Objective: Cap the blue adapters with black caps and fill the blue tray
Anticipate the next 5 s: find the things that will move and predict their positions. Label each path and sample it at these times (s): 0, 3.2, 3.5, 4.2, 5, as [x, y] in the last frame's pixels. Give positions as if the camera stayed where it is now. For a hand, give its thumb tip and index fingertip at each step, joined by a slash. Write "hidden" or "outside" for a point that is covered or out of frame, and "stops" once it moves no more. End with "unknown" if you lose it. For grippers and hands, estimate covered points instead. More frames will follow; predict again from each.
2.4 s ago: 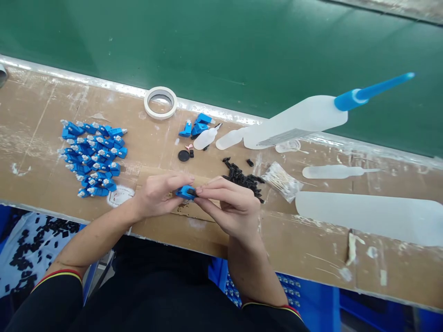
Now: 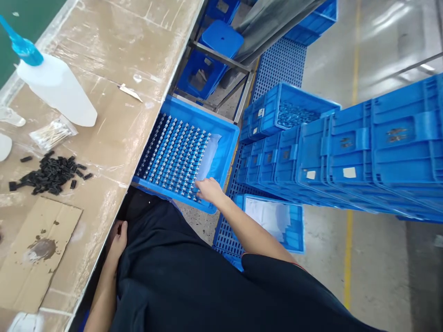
blue tray with rows of adapters: [183, 154] [173, 155] [182, 160] stops
left hand: [127, 221]/[128, 228] [144, 189]/[141, 177] [150, 239]/[150, 219] outside outside

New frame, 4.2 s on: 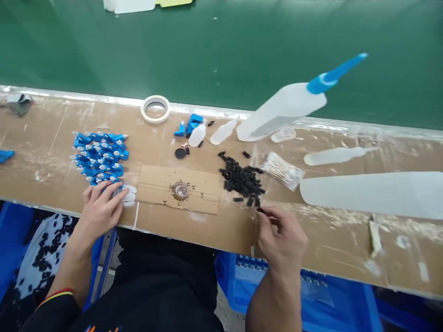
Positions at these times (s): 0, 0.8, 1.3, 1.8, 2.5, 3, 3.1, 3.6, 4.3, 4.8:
blue adapter: hidden [128, 182] [148, 148] [144, 146] [143, 142] [144, 141] [143, 141] [144, 141] [142, 140] [146, 146]
large white glue bottle with blue nozzle: [377, 194] [377, 194] [377, 194] [377, 194] [370, 205] [258, 194] [255, 191] [255, 190] [255, 191] [422, 208]
left hand: [118, 199]/[127, 191] [127, 183]/[119, 174] [154, 132]/[152, 128] [153, 136]/[148, 131] [156, 138]/[152, 135] [155, 135]/[153, 134] [155, 134]/[152, 133] [156, 134]/[151, 133] [153, 137]/[150, 133] [152, 134]/[148, 130]
right hand: [256, 212]/[257, 208] [227, 193]/[224, 197] [245, 149]/[247, 148] [363, 212]/[420, 229] [290, 198]/[367, 203] [272, 207]/[275, 199] [272, 205]/[271, 197] [271, 200]/[272, 196] [256, 201]/[284, 197] [328, 189]/[399, 205]

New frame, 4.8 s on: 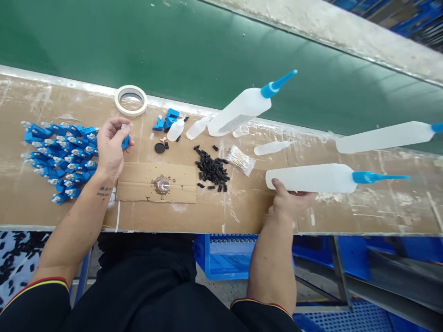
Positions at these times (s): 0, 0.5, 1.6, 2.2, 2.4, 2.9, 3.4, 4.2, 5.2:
blue adapter: [126, 141] [136, 142] [152, 168] [148, 146] [146, 144] [163, 160] [165, 165] [162, 168] [193, 196]
small black cap: hidden [202, 185] [177, 170] [167, 189] [170, 185] [189, 151] [178, 156] [166, 164] [193, 195]
left hand: [132, 128]/[128, 124] [141, 141]/[139, 126] [172, 170]/[171, 165] [149, 140]/[146, 137] [143, 131]/[144, 134] [163, 149]/[168, 161] [166, 154]/[165, 163] [163, 155]/[165, 165] [193, 192]/[187, 191]
right hand: [270, 172]/[306, 179] [206, 189]/[203, 185] [177, 176]/[177, 173] [178, 194]/[166, 191] [180, 191]/[170, 189] [188, 154]/[190, 151] [179, 160]/[178, 158] [171, 167]/[163, 166] [203, 198]/[197, 191]

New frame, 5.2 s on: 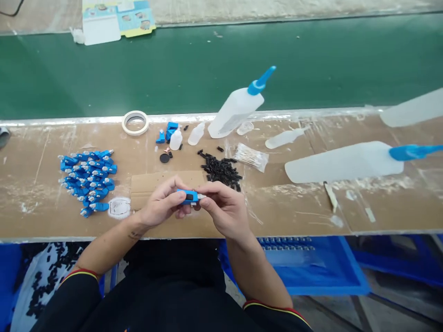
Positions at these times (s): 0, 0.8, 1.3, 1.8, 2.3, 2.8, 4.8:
blue adapter: [190, 197] [219, 225] [222, 229] [304, 265] [256, 255] hidden hidden
small black cap: [190, 196] [219, 232] hidden hidden hidden hidden hidden
left hand: [187, 194]/[186, 195] [231, 240]/[228, 221] [218, 235]/[229, 238] [243, 255]/[266, 251] [236, 248]/[246, 251] [233, 248]/[243, 251] [230, 250]/[240, 250]
right hand: [198, 198]/[194, 193] [228, 228]/[231, 221] [229, 232]/[224, 229] [308, 272]/[299, 271] [260, 263]/[257, 266] unknown

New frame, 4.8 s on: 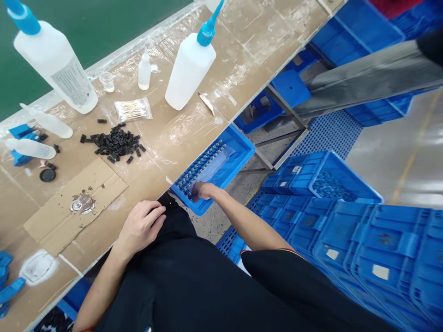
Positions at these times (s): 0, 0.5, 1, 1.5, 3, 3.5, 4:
left hand: [162, 215]/[166, 210] [162, 215]/[166, 211] [161, 214]/[166, 210] [163, 212]/[168, 208] [145, 229]/[152, 226] [143, 227]/[150, 225] [143, 227]/[150, 223]

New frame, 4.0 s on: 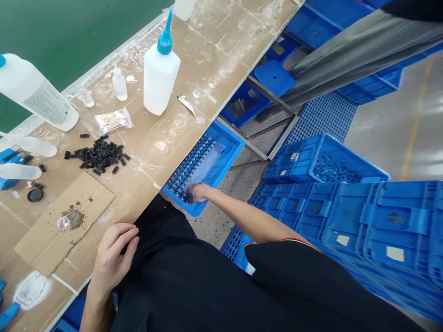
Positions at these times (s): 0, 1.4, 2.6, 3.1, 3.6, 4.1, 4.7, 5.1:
blue adapter: hidden outside [56, 297] [49, 284] [58, 273] [64, 269] [65, 284] [80, 276]
small black cap: hidden hidden [70, 263] [68, 235] [64, 235] [63, 267] hidden hidden
left hand: [134, 237]/[139, 232] outside [62, 287]/[56, 279] [43, 295]/[48, 271] [32, 283]/[69, 256] [47, 277]/[76, 254] [69, 294]/[56, 285] [91, 273]/[79, 269]

